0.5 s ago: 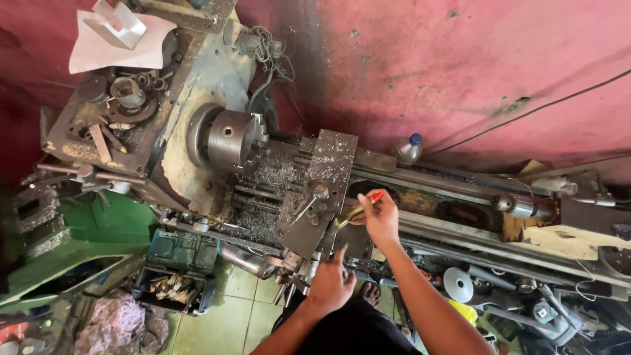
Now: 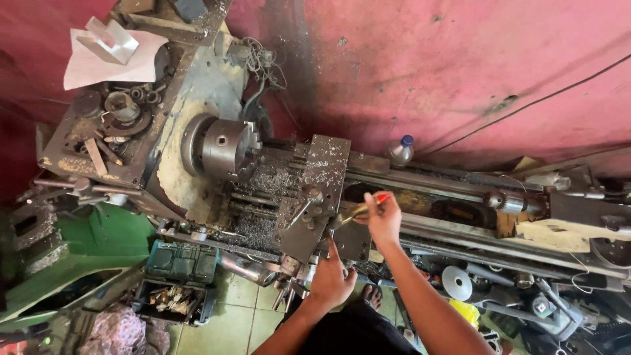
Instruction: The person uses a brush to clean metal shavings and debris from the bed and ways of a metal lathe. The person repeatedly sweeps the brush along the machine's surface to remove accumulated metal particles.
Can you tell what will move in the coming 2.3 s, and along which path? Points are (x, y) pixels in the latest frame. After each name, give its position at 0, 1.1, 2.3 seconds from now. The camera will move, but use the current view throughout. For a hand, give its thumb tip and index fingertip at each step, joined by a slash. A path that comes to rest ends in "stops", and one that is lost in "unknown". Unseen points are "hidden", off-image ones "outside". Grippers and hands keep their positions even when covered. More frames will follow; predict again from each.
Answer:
small paintbrush with red-tipped handle: (360, 209) (419, 206) (421, 207)
left hand: (356, 270)/(331, 238) (394, 264)/(396, 248) (366, 249)/(355, 221)
right hand: (366, 197)/(370, 201) (431, 200)/(434, 204) (423, 204)/(435, 207)

